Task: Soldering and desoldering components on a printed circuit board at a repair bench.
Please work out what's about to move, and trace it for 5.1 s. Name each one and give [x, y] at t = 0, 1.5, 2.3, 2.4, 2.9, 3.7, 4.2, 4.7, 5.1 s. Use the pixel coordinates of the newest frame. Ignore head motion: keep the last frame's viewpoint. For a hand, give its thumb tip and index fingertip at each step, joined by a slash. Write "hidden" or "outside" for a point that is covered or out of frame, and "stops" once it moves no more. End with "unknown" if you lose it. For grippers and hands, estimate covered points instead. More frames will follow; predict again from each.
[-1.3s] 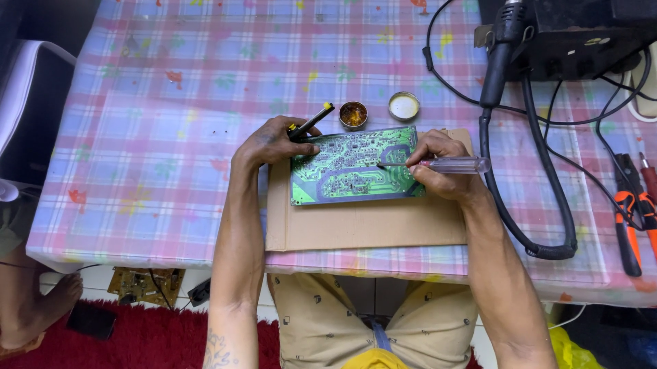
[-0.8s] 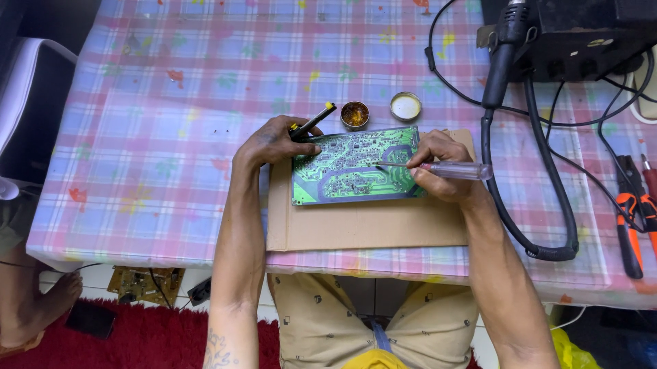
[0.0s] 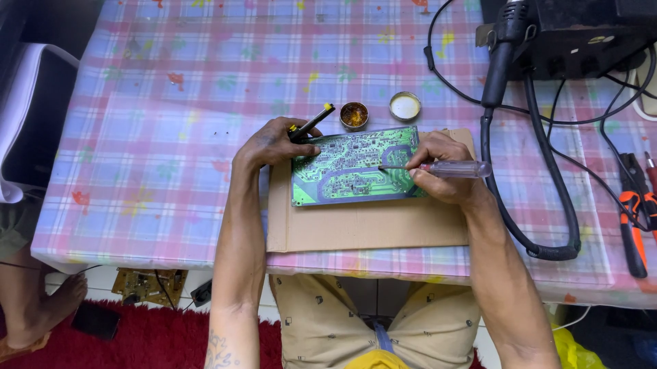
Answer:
clear-handled screwdriver with red collar: [427, 167] [418, 176] [419, 167] [419, 168] [428, 156] [430, 166] [433, 165] [455, 165] [455, 165]
right hand: [411, 169]/[407, 165] [401, 177]/[398, 174] [405, 165]/[406, 170] [405, 165]/[404, 171] [428, 133]/[425, 150] [416, 143]/[432, 150] [410, 135]/[437, 104] outside outside

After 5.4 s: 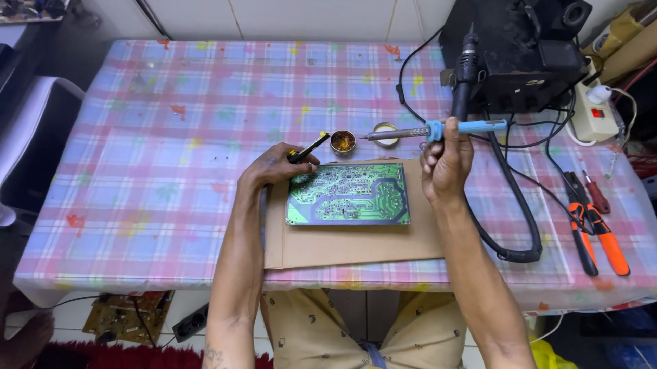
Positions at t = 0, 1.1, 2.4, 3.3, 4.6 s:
blue soldering iron: [436, 130] [397, 190] [435, 147] [503, 287] [425, 135]
right hand: [453, 119]/[438, 123] [382, 212]/[390, 205] [446, 134]/[440, 144] [529, 292]/[520, 288] [442, 129]/[429, 142]

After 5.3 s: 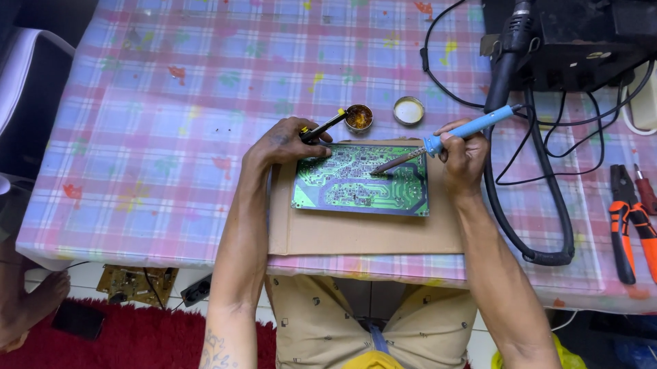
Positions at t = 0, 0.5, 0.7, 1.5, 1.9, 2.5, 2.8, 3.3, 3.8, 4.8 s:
blue soldering iron: [435, 144] [439, 147] [438, 148] [436, 206] [438, 212] [434, 229] [433, 231] [427, 228] stops
left hand: [330, 154]/[328, 143] [332, 158]/[329, 143] [333, 158]/[329, 144] [330, 160]/[327, 146] [329, 161]/[325, 142] [328, 155]/[319, 136] stops
right hand: [442, 134]/[435, 137] [447, 130]/[442, 137] [446, 131]/[440, 139] [438, 212]/[443, 203] [438, 220]/[445, 211] [431, 241]/[433, 239] [432, 244]/[432, 242] [431, 242]/[428, 239] stops

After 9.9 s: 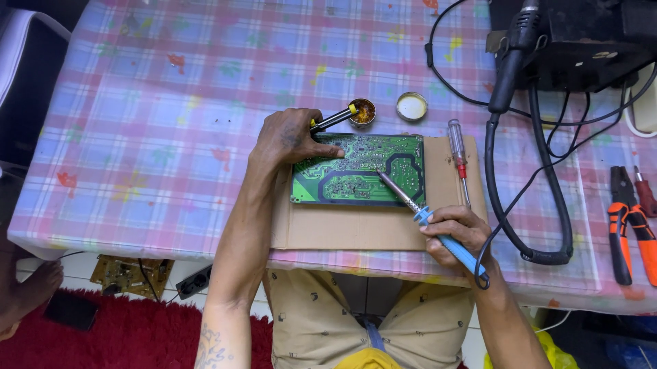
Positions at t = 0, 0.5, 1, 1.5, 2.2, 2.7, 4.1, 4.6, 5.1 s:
blue soldering iron: [424, 216] [426, 218] [424, 219] [426, 217] [427, 219] [425, 216] [432, 200] [436, 198] [443, 205]
right hand: [427, 227]/[425, 231] [428, 226]/[429, 236] [424, 235]/[426, 235] [426, 230]/[434, 220] [427, 232]/[431, 225] [424, 229]/[429, 224] [435, 205]/[441, 205] [440, 203]/[446, 201] [445, 212]/[452, 209]

